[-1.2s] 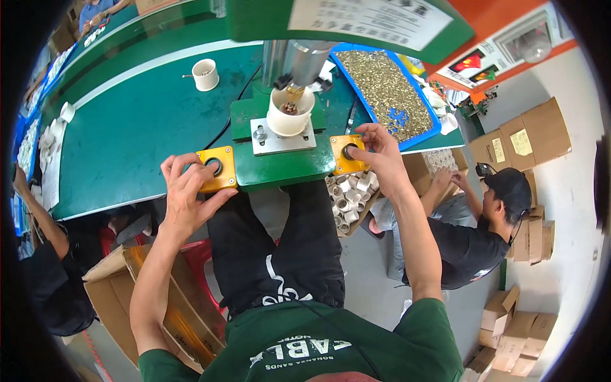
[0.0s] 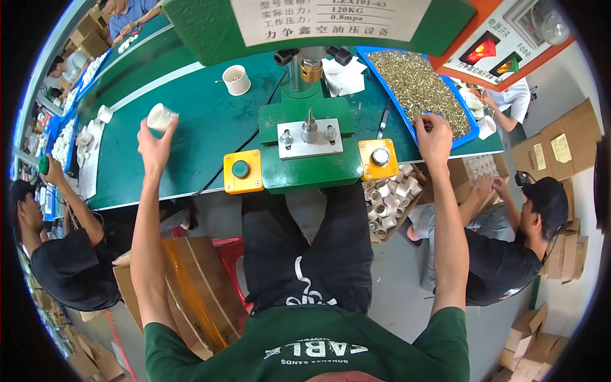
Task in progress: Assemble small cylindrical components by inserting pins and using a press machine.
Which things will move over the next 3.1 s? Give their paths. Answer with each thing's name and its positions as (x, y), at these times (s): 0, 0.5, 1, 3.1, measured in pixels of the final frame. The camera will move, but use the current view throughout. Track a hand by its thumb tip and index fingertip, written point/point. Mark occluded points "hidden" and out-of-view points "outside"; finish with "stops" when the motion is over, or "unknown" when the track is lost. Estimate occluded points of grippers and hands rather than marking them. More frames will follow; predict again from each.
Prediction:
white cylindrical socket: (161, 118) hidden hidden (195, 127)
left hand: (176, 122)/(155, 117) (217, 58)/(209, 48) (228, 30)/(228, 32) (306, 121)/(292, 64)

